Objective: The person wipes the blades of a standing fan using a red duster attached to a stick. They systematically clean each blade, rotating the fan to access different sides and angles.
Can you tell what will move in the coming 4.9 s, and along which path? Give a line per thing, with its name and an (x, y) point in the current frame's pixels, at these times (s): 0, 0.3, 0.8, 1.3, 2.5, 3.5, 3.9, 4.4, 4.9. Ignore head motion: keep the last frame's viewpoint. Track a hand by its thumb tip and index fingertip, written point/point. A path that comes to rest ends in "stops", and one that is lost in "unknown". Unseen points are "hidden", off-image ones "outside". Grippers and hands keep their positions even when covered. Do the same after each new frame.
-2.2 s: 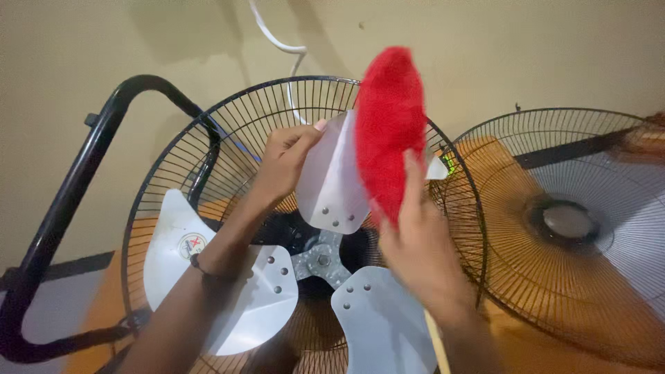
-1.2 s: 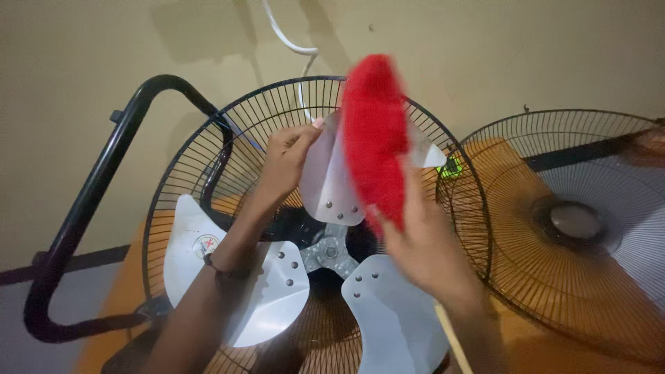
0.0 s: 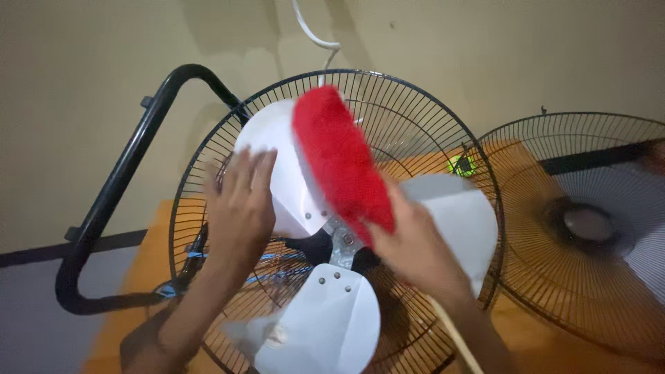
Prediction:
red duster on a stick: (348, 177) (430, 154) (344, 166) (419, 153) (397, 148) (367, 168) (377, 160) (440, 146) (392, 151)
left hand: (260, 180)/(268, 151) (270, 187)/(251, 169) (289, 108)/(284, 88) (343, 93)/(347, 93) (320, 100)/(324, 89) (317, 110)/(320, 92) (317, 105)/(318, 93) (320, 104)/(309, 84) (288, 177)/(274, 149)
right hand: (361, 218)/(368, 162) (425, 199)/(456, 148) (368, 223)/(368, 157) (421, 200)/(441, 150) (398, 192)/(419, 149) (386, 224)/(394, 161) (383, 216)/(400, 146) (437, 180)/(462, 128) (398, 209)/(421, 149)

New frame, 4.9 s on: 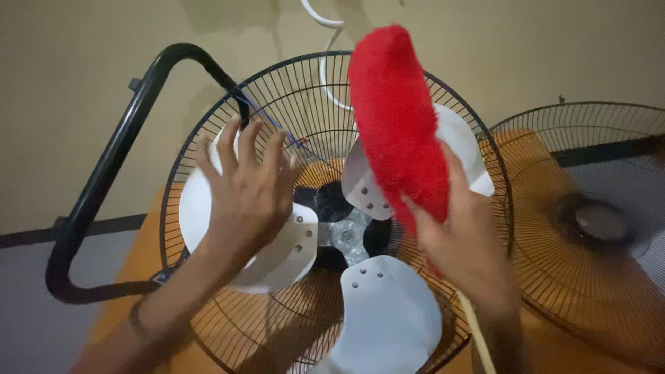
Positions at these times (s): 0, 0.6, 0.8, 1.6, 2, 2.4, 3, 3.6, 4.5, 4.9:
red duster on a stick: (403, 140) (401, 147) (421, 138) (377, 153) (375, 153) (378, 154) (395, 145) (428, 137) (370, 113) (353, 174)
left hand: (290, 167)/(275, 136) (369, 92)/(368, 83) (365, 94)/(366, 110) (335, 88)/(340, 108) (335, 89)/(343, 109) (334, 92)/(338, 110) (334, 93)/(341, 119) (334, 91)/(337, 109) (352, 168)/(334, 107) (312, 244)/(323, 160)
right hand: (409, 202)/(435, 138) (396, 207)/(430, 139) (424, 195)/(462, 132) (393, 216)/(410, 149) (392, 216)/(402, 146) (390, 212)/(404, 145) (413, 213)/(430, 151) (423, 183)/(458, 128) (419, 214)/(405, 171) (418, 250)/(405, 213)

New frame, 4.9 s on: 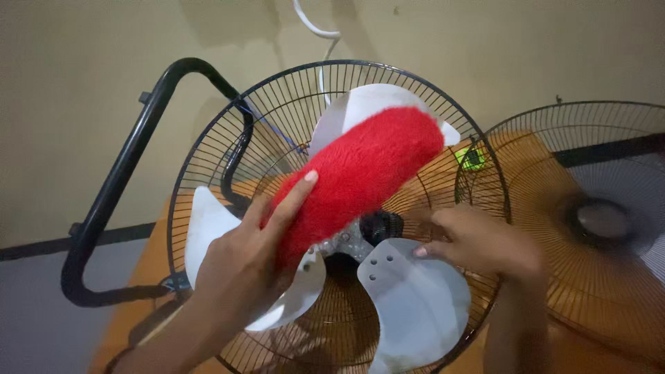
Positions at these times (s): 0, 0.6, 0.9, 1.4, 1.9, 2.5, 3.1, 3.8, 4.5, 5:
red duster on a stick: (343, 182) (373, 225) (379, 232) (390, 199) (401, 181) (389, 163) (278, 182) (281, 181) (300, 174) (291, 178)
white three-blade fan rotor: (346, 237) (342, 238) (341, 240) (345, 237) (351, 232) (347, 246) (320, 252) (322, 243) (333, 244) (330, 246)
left hand: (306, 252)/(312, 170) (331, 278)/(353, 203) (340, 264)/(364, 206) (341, 237)/(368, 179) (351, 214)/(373, 155) (355, 242)/(355, 198) (222, 223)/(196, 186) (221, 223)/(193, 179) (220, 223)/(192, 183) (214, 223)/(189, 180)
right hand: (413, 254)/(400, 219) (443, 154)/(447, 148) (454, 158)/(455, 154) (474, 156)/(478, 152) (483, 163)/(479, 150) (370, 232)/(392, 169) (313, 229)/(299, 178) (310, 237)/(303, 195) (323, 231)/(328, 186) (322, 238)/(319, 171)

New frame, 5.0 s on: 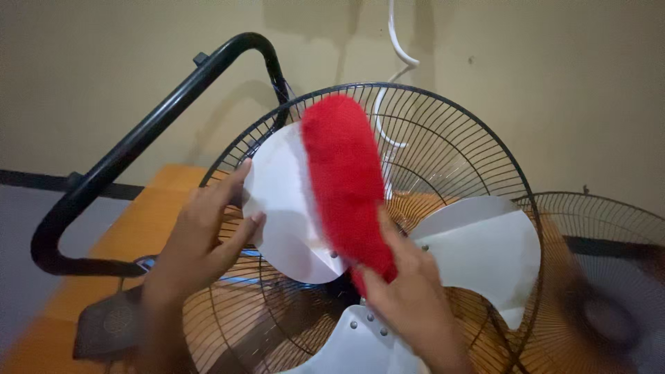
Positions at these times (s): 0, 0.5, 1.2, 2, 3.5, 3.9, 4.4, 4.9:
red duster on a stick: (349, 195) (342, 201) (344, 205) (319, 217) (345, 190) (348, 190) (339, 194) (350, 197)
left hand: (260, 217)/(249, 164) (257, 217)/(247, 165) (260, 216)/(246, 165) (261, 218)/(247, 164) (257, 209)/(247, 161) (270, 225)/(260, 174) (269, 227)/(259, 174) (227, 183)/(219, 180)
right hand: (362, 267)/(380, 198) (352, 275)/(369, 205) (364, 270)/(368, 212) (347, 280)/(351, 214) (360, 254)/(371, 190) (361, 255)/(368, 198) (362, 261)/(368, 203) (364, 264)/(374, 199)

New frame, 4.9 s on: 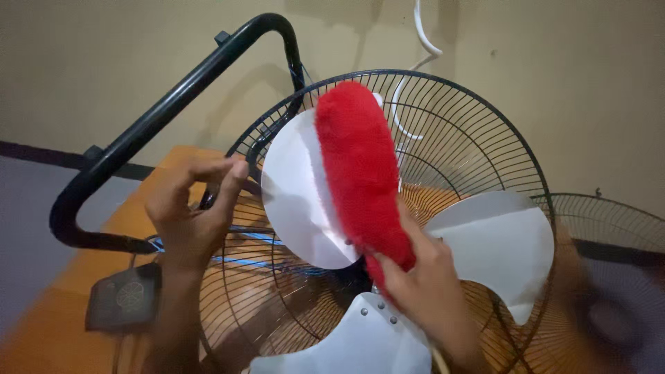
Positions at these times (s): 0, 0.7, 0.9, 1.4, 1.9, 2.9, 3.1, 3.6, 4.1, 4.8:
red duster on a stick: (364, 187) (362, 190) (315, 221) (552, 196) (460, 187) (448, 199) (485, 198) (445, 191) (437, 193) (476, 170)
white three-blade fan rotor: (383, 270) (382, 270) (377, 265) (386, 251) (390, 257) (383, 252) (384, 251) (386, 250) (387, 252) (404, 264)
left hand: (242, 165)/(234, 161) (266, 181)/(253, 170) (257, 185)/(248, 169) (243, 216)/(231, 202) (411, 122)/(403, 110) (440, 101)/(421, 111) (441, 99)/(417, 114) (436, 95)/(419, 105) (433, 93)/(417, 105) (457, 228)/(446, 183)
right hand: (373, 255)/(388, 191) (375, 261)/(390, 199) (348, 288)/(344, 225) (525, 236)/(556, 209) (439, 242)/(471, 200) (447, 245)/(458, 200) (472, 245)/(492, 209) (438, 242)/(470, 196) (431, 248)/(446, 200) (487, 266)/(459, 219)

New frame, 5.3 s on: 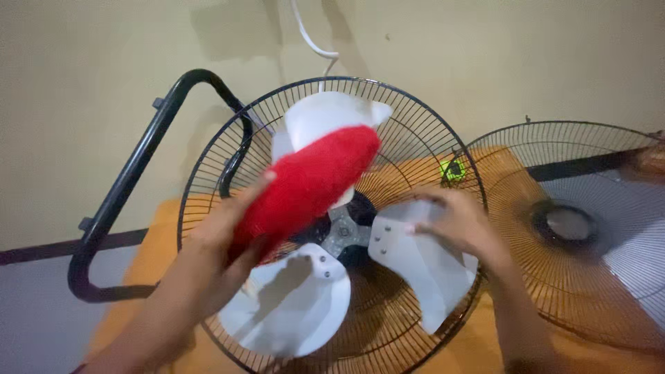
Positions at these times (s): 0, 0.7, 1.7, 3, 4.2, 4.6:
red duster on a stick: (299, 192) (372, 186) (374, 167) (379, 187) (401, 134) (384, 142)
left hand: (270, 243)/(268, 169) (331, 203)/(356, 168) (326, 193)/(359, 163) (345, 196)/(378, 165) (353, 121)/(354, 106) (363, 119)/(367, 103)
right hand: (409, 226)/(418, 189) (447, 148)/(438, 148) (457, 157)/(456, 153) (461, 153)/(460, 150) (391, 170)/(419, 131) (386, 190)/(413, 145)

